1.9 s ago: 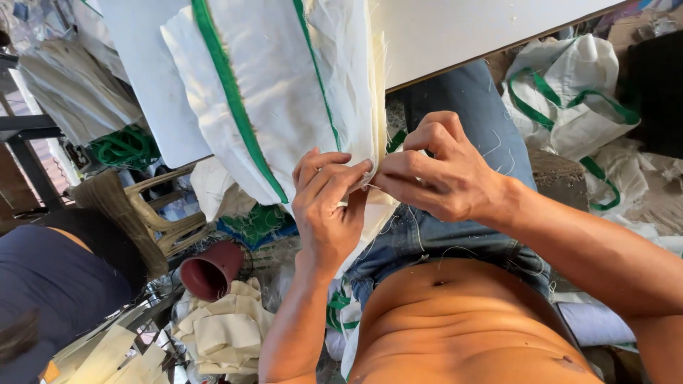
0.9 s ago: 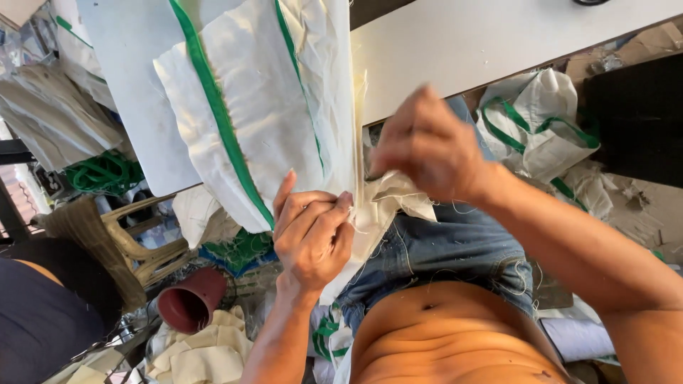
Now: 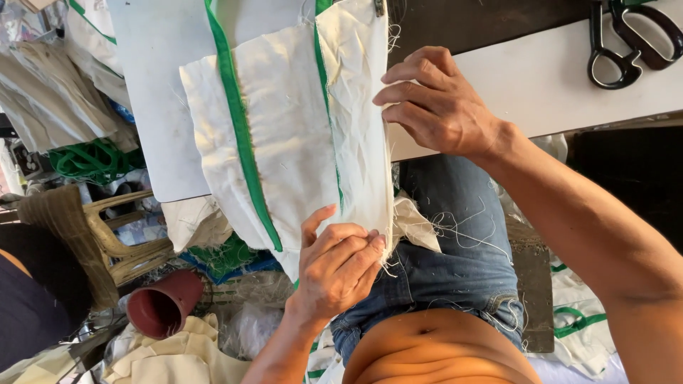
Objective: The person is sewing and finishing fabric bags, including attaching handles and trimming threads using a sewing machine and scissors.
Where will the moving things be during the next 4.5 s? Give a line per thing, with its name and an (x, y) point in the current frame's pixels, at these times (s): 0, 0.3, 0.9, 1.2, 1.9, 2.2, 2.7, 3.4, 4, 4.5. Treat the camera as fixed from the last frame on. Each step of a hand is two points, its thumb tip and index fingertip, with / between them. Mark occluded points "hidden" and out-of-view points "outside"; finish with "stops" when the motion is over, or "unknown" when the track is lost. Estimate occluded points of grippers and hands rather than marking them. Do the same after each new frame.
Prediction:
white fabric bag with green handles: (299, 139) (294, 136) (287, 122) (292, 104) (281, 60) (267, 30) (276, 78) (279, 69) stops
left hand: (380, 238)/(381, 247) (382, 236)/(380, 246) (352, 153)/(355, 159) (372, 113)/(373, 114) (368, 77)/(367, 75) (355, 48)/(353, 49) (364, 154)/(379, 169) (384, 160)/(382, 168) (383, 158)/(384, 165) (381, 157)/(378, 167)
right hand: (386, 100)/(392, 114) (400, 88)/(379, 107) (388, 114)/(389, 122) (389, 102)/(389, 115) (381, 59)/(384, 73) (373, 24)/(377, 35) (373, 35)/(382, 40) (375, 55)/(393, 56) (369, 56)/(392, 48) (379, 36)/(393, 48)

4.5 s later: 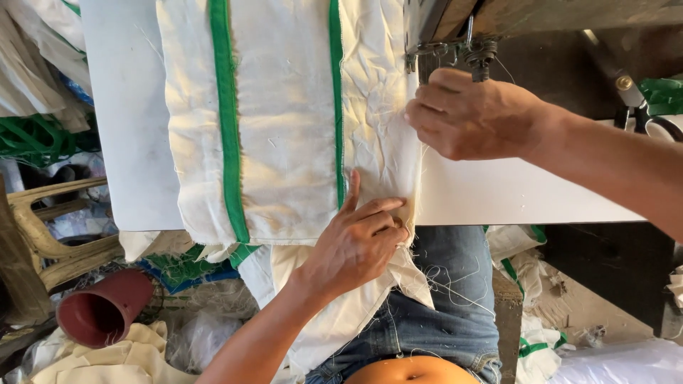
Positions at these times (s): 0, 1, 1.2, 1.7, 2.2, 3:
white fabric bag with green handles: (293, 117) (330, 118) (326, 117) (318, 105) (315, 98) (331, 93)
left hand: (400, 228)/(396, 239) (411, 230)/(417, 238) (412, 230)/(418, 237) (408, 231)/(411, 229) (412, 208)/(413, 220) (414, 198)/(417, 209)
right hand: (418, 102)/(429, 115) (450, 137)/(444, 120) (446, 143)/(444, 118) (436, 147)/(441, 116) (435, 132)/(437, 94) (446, 114)/(440, 91)

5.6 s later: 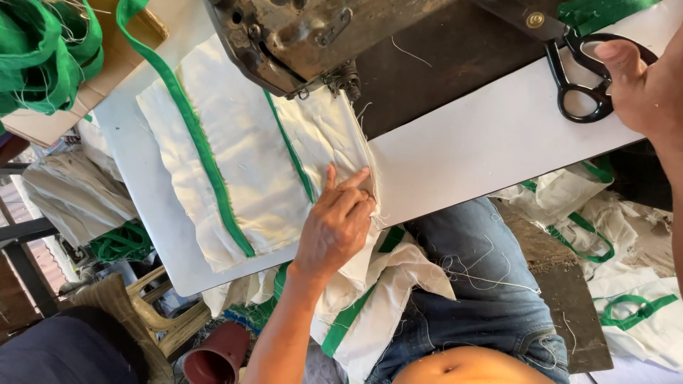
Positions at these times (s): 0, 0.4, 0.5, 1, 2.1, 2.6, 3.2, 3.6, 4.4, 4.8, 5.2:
white fabric bag with green handles: (261, 155) (256, 155) (254, 153) (251, 162) (252, 167) (246, 167) (240, 160) (244, 149) (229, 124) (221, 114) (225, 117)
left hand: (364, 200)/(370, 211) (361, 189)/(368, 200) (362, 186)/(369, 196) (348, 189)/(359, 201) (343, 187)/(358, 191) (354, 197)/(359, 203) (332, 182)/(339, 168) (359, 167)/(359, 138) (336, 133)/(333, 103) (332, 131)/(318, 93) (334, 116)/(330, 100)

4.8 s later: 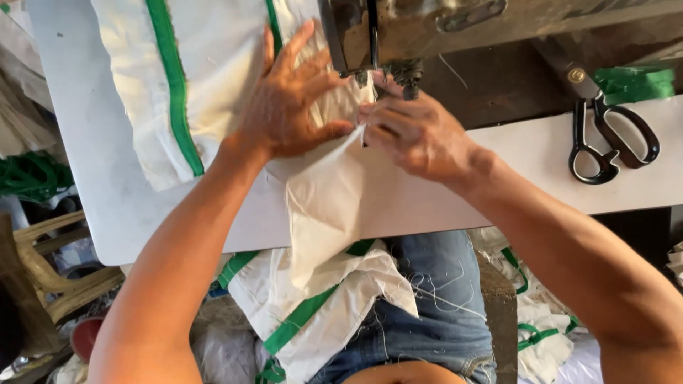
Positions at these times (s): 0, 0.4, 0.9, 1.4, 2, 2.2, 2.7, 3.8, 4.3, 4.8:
white fabric bag with green handles: (229, 69) (230, 73) (236, 66) (243, 63) (236, 58) (235, 63) (230, 41) (234, 33) stops
left hand: (354, 127)/(343, 79) (357, 111)/(356, 92) (359, 128)/(361, 113) (357, 122)/(354, 121) (347, 145)/(362, 121) (345, 155)/(358, 121) (340, 128)/(355, 93) (340, 115)/(353, 83) (338, 117)/(353, 82) (268, 70)/(269, 37)
right hand: (368, 101)/(387, 113) (380, 91)/(373, 112) (381, 106)/(371, 113) (368, 177)/(380, 119) (376, 173)/(381, 122) (375, 172)/(379, 120) (374, 147)/(371, 89) unknown

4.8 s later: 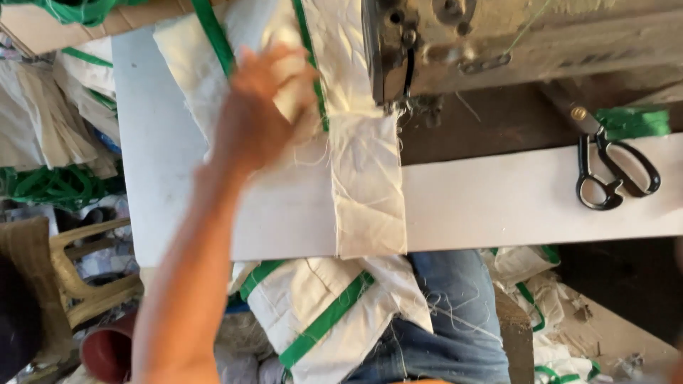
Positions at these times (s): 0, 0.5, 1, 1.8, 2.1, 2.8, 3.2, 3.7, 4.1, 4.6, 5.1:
white fabric bag with green handles: (288, 69) (312, 211) (323, 236) (321, 224) (321, 224) (330, 224) (327, 217) (330, 228) (333, 233) (340, 227) (339, 230)
left hand: (311, 96)/(315, 70) (341, 255)/(290, 207) (379, 151)/(378, 146) (339, 114)/(353, 100) (324, 87)/(344, 97) (319, 119)/(355, 108) (311, 118)/(349, 101) (391, 169)/(389, 128) (387, 173)/(385, 146) (391, 166)/(383, 166) (389, 163)/(379, 163)
right hand: (585, 259)/(580, 244) (490, 157)/(488, 150) (580, 245)/(538, 168) (402, 301)/(391, 302) (387, 310)/(397, 319) (401, 295)/(428, 312) (399, 310)/(406, 317) (393, 249)/(409, 190) (415, 213)/(438, 197) (494, 270)/(487, 252) (505, 270)/(490, 230)

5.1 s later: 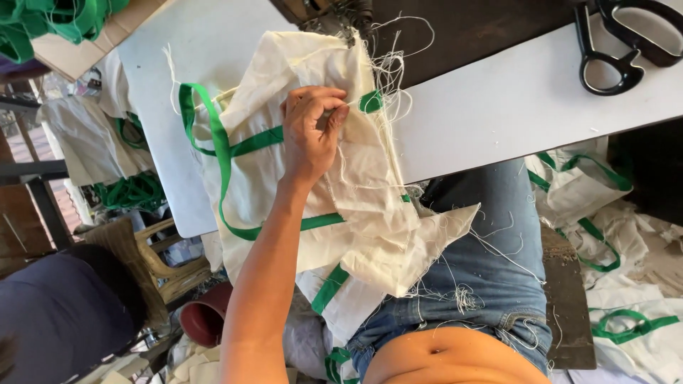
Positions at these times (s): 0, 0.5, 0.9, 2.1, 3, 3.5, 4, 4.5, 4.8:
white fabric bag with green handles: (315, 181) (302, 186) (300, 186) (326, 177) (317, 168) (295, 172) (290, 175) (282, 175) (281, 168)
left hand: (348, 105)/(343, 109) (339, 111)/(339, 113) (330, 110)/(332, 110) (337, 108)/(338, 108) (345, 108)/(343, 110) (347, 107)/(344, 108) (350, 114)/(352, 100) (345, 121)/(352, 100) (346, 122)/(350, 99)
right hand: (449, 183)/(441, 148) (417, 178)/(407, 142) (374, 192)/(364, 141) (386, 167)/(387, 104) (357, 148)/(387, 77) (372, 170)/(371, 104) (393, 217)/(390, 154) (392, 220)/(386, 159) (385, 209)/(383, 154)

